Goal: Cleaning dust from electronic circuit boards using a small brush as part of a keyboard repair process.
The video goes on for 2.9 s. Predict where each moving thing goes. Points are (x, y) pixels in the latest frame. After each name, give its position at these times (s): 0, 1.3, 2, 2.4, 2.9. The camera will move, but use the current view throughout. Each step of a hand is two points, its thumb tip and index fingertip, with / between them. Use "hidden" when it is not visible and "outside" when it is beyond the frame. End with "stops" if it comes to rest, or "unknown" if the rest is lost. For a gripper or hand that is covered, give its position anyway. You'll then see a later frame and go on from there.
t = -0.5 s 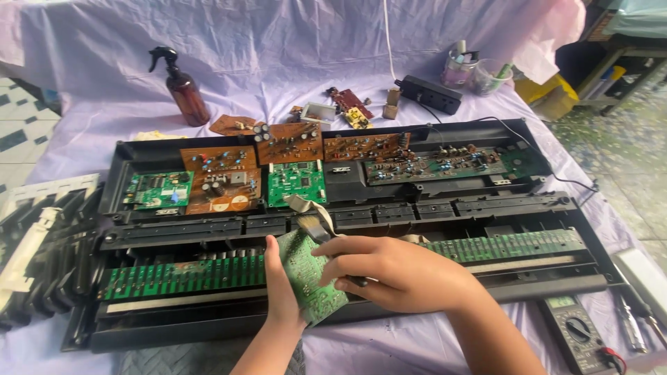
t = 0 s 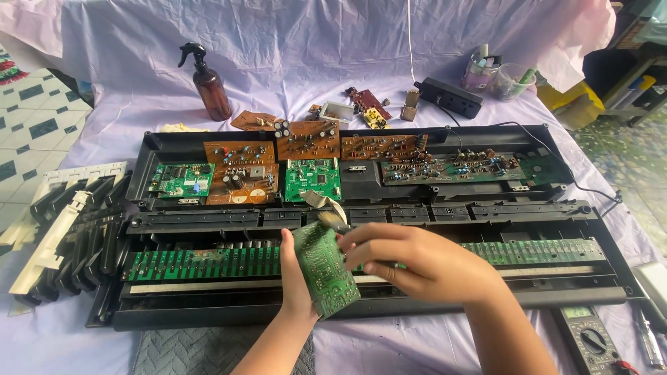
small green circuit board: (325, 270) (328, 267) (322, 265) (334, 271) (339, 270)
small cleaning brush: (345, 231) hidden (349, 288) (503, 365) hidden
left hand: (283, 229)/(338, 235) (288, 234)/(338, 226) (286, 229)/(334, 226) (297, 231)/(346, 233) (302, 232)/(348, 234)
right hand: (366, 269)/(349, 270) (385, 306)/(372, 306) (369, 341)/(361, 334) outside unknown

